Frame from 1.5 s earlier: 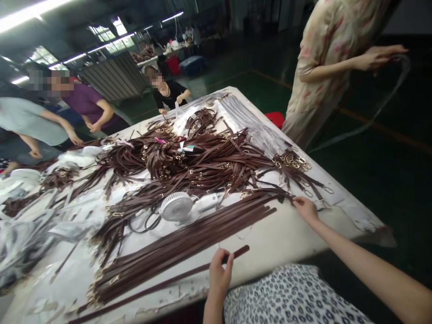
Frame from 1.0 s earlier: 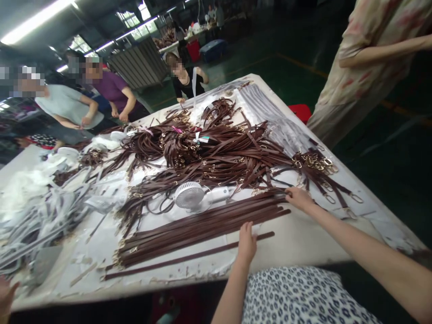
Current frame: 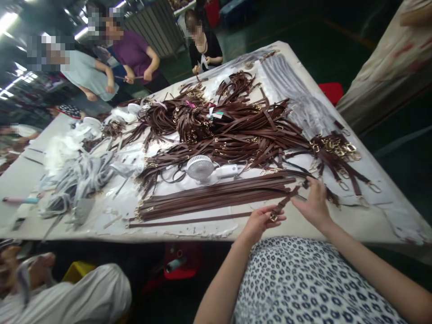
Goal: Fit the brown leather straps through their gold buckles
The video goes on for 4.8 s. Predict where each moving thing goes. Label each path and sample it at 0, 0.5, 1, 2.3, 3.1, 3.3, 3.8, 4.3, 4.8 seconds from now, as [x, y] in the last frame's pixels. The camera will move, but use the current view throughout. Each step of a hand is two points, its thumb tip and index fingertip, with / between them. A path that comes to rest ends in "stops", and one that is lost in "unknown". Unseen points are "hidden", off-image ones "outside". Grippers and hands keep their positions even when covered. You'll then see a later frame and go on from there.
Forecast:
long brown leather strap: [199, 219] [199, 219] [199, 219] [193, 230] [200, 229] [201, 230] [206, 225] [209, 220] [210, 220]
short brown strap with gold buckle: [285, 202] [281, 204] [280, 207] [255, 210] [262, 209] [261, 214] [268, 209] [269, 206] [269, 205]
left hand: [277, 214]/[281, 208] [265, 216]/[266, 214] [263, 210]/[263, 205] [247, 218]/[247, 211] [258, 223]/[254, 219] [257, 223]/[252, 215] [244, 220]/[244, 213] [217, 224]/[222, 221] [226, 221]/[229, 217]
right hand: [288, 197]/[298, 180] [294, 220]/[294, 223] [294, 186]/[288, 186] [250, 217]/[248, 214] [262, 208]/[268, 216] [254, 215]/[260, 219] [247, 216]/[246, 213] [244, 221]/[248, 222] [243, 220]/[249, 222]

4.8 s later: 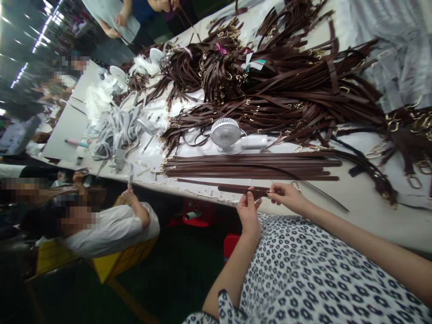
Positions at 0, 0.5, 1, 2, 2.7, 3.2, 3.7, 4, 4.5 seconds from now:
long brown leather strap: [226, 186] [224, 182] [226, 185] [234, 192] [235, 192] stops
short brown strap with gold buckle: [302, 184] [300, 182] [302, 185] [308, 194] [316, 191] [316, 190] [310, 188] [309, 182] [323, 177]
left hand: [249, 191]/[252, 188] [258, 194]/[260, 190] unknown

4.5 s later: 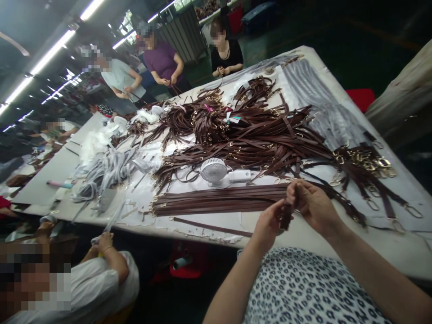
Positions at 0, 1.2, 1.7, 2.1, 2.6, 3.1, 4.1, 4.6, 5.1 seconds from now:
short brown strap with gold buckle: [289, 209] [296, 219] [295, 219] [295, 219] [293, 220] [293, 214] stops
left hand: [275, 209]/[288, 204] [266, 207]/[271, 200] [271, 208]/[275, 201] [272, 207]/[281, 212] [265, 210]/[275, 215] [272, 211]/[287, 209] [269, 209]/[279, 219] [272, 208]/[282, 213] [268, 207]/[276, 217]
right hand: [296, 184]/[292, 189] [281, 214]/[284, 222] [285, 216]/[285, 222] [284, 215]/[282, 215] [277, 218]/[274, 215] [278, 212]/[274, 205] [277, 216]/[277, 219] [278, 215]/[278, 219] [274, 218]/[275, 218]

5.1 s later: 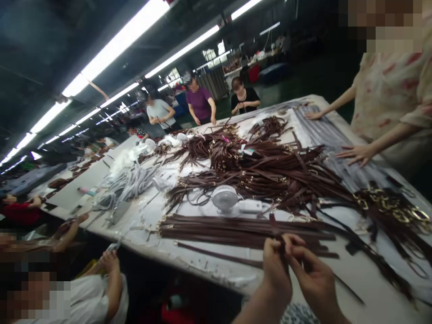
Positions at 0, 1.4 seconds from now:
long brown leather strap: [233, 259] [240, 248]

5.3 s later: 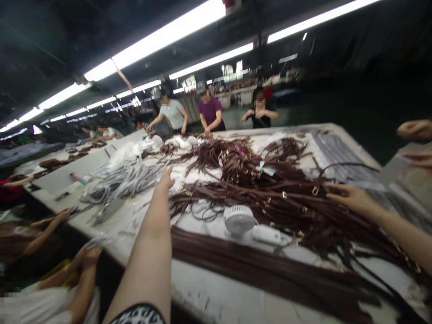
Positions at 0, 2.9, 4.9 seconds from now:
long brown leather strap: hidden [252, 291] [267, 280]
left hand: [174, 178]/[172, 166] [189, 277]/[187, 265] outside/[428, 299]

